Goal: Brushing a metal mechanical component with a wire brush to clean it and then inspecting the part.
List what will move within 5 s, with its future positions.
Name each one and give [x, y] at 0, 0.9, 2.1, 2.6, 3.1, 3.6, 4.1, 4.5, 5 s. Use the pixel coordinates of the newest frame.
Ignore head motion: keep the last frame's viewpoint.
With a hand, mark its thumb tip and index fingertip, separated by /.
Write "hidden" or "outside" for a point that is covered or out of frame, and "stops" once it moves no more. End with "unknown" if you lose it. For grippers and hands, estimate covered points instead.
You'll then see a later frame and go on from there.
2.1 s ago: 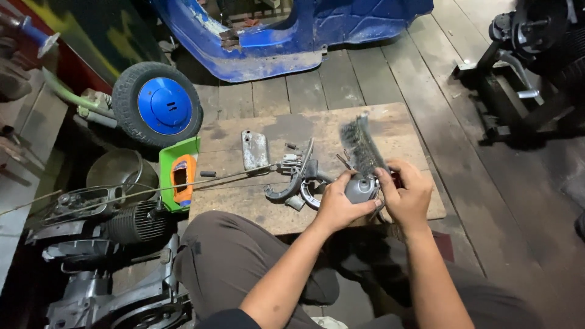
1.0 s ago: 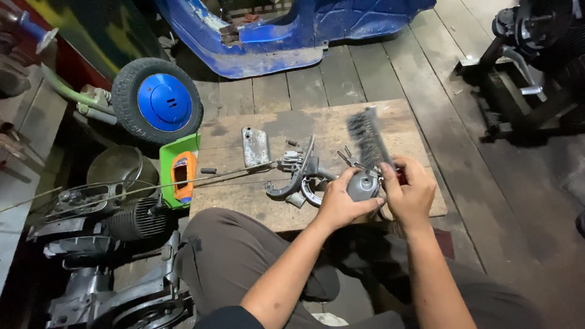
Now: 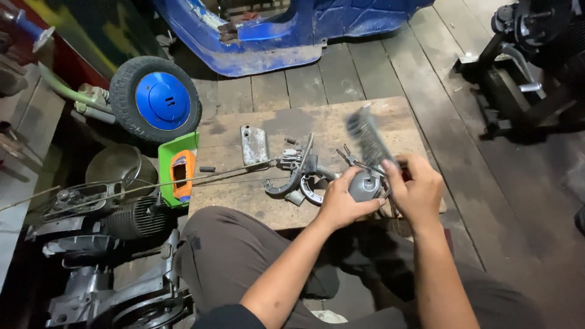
wire brush with red handle: [374, 145] [367, 151] [380, 141] [374, 144] [377, 141] [375, 141] [396, 137] [376, 148] [373, 146]
round metal gear selector with spring: [366, 186] [362, 188] [364, 184] [363, 185] [364, 185] [363, 185] [344, 163] [348, 169] [363, 184]
left hand: [381, 205]/[367, 175] [381, 204]/[364, 178] [378, 202]/[363, 173] [378, 203]/[363, 173] [378, 204]/[364, 174] [377, 203]/[364, 172] [366, 178]/[334, 140] [365, 190]/[347, 142] [377, 206]/[361, 169]
right hand: [387, 162]/[395, 161] [374, 165]/[381, 164] [388, 160]/[395, 161] [383, 162]/[389, 162] [383, 160]/[391, 161] [382, 157]/[391, 162] [394, 161]/[390, 167] [386, 166]/[389, 168] [384, 161]/[392, 161]

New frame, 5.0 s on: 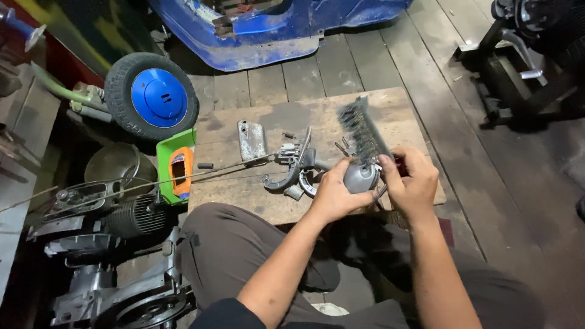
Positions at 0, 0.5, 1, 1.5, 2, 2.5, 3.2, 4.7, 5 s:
wire brush with red handle: [370, 138] [360, 148] [366, 144] [363, 143] [361, 148] [373, 139] [381, 153] [343, 164] [343, 164]
round metal gear selector with spring: [361, 177] [360, 181] [362, 180] [363, 179] [361, 181] [365, 180] [342, 161] [304, 165] [308, 162]
left hand: [375, 199]/[359, 162] [376, 202]/[360, 173] [374, 200]/[361, 170] [374, 201]/[360, 166] [376, 203]/[361, 175] [375, 203]/[366, 170] [347, 167]/[336, 148] [283, 167]/[303, 132] [292, 166]/[308, 134]
right hand: [381, 153]/[390, 153] [375, 159]/[384, 161] [380, 156]/[387, 158] [378, 156]/[388, 158] [374, 160]/[384, 161] [387, 152]/[395, 154] [380, 165]/[390, 164] [339, 174]/[330, 189] [331, 172]/[333, 158]

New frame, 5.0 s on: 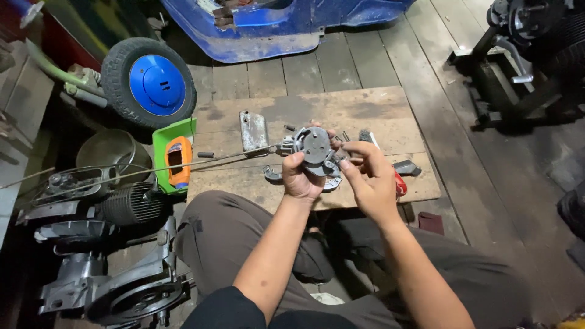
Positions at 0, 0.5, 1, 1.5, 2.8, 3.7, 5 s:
round metal gear selector with spring: [317, 151] [322, 157] [336, 156] [336, 154] [341, 160] [344, 159] [332, 154]
left hand: [301, 154]/[317, 124] [306, 157]/[327, 131] [329, 169]/[336, 132] [334, 168]/[328, 126] [335, 177]/[333, 129] [343, 177]/[333, 134] [332, 169]/[317, 129]
right hand: [341, 160]/[343, 147] [335, 169]/[336, 167] [355, 161]/[352, 161] [345, 179]/[357, 154] [349, 191]/[360, 152] [350, 182]/[362, 153] [338, 166]/[352, 147]

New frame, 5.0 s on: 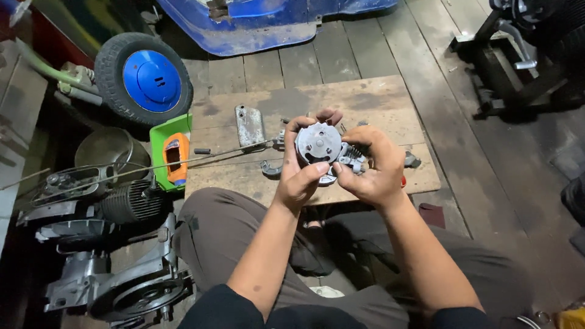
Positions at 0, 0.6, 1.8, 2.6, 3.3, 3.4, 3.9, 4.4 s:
round metal gear selector with spring: [326, 150] [328, 151] [335, 145] [336, 147] [337, 147] [338, 147] [342, 154] [352, 144]
left hand: [326, 165]/[310, 124] [331, 166]/[315, 126] [333, 160]/[319, 118] [327, 161]/[325, 122] [324, 161]/[324, 123] [319, 159]/[321, 126] [323, 170]/[336, 126] [345, 158]/[327, 121]
right hand: [333, 162]/[346, 141] [334, 164]/[350, 146] [409, 134]/[374, 127] [407, 126]/[368, 123] [415, 131]/[376, 130] [411, 129]/[374, 130] [416, 131]/[375, 133] [418, 120]/[385, 124]

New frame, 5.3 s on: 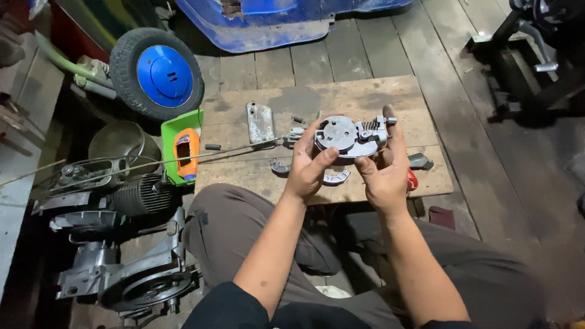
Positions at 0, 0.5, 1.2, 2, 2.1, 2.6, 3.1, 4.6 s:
left hand: [328, 151]/[324, 117] [343, 150]/[324, 116] [344, 148]/[324, 115] [338, 156]/[344, 118] [340, 156]/[343, 116] [349, 152]/[337, 115] [354, 150]/[331, 116] [350, 152]/[333, 119]

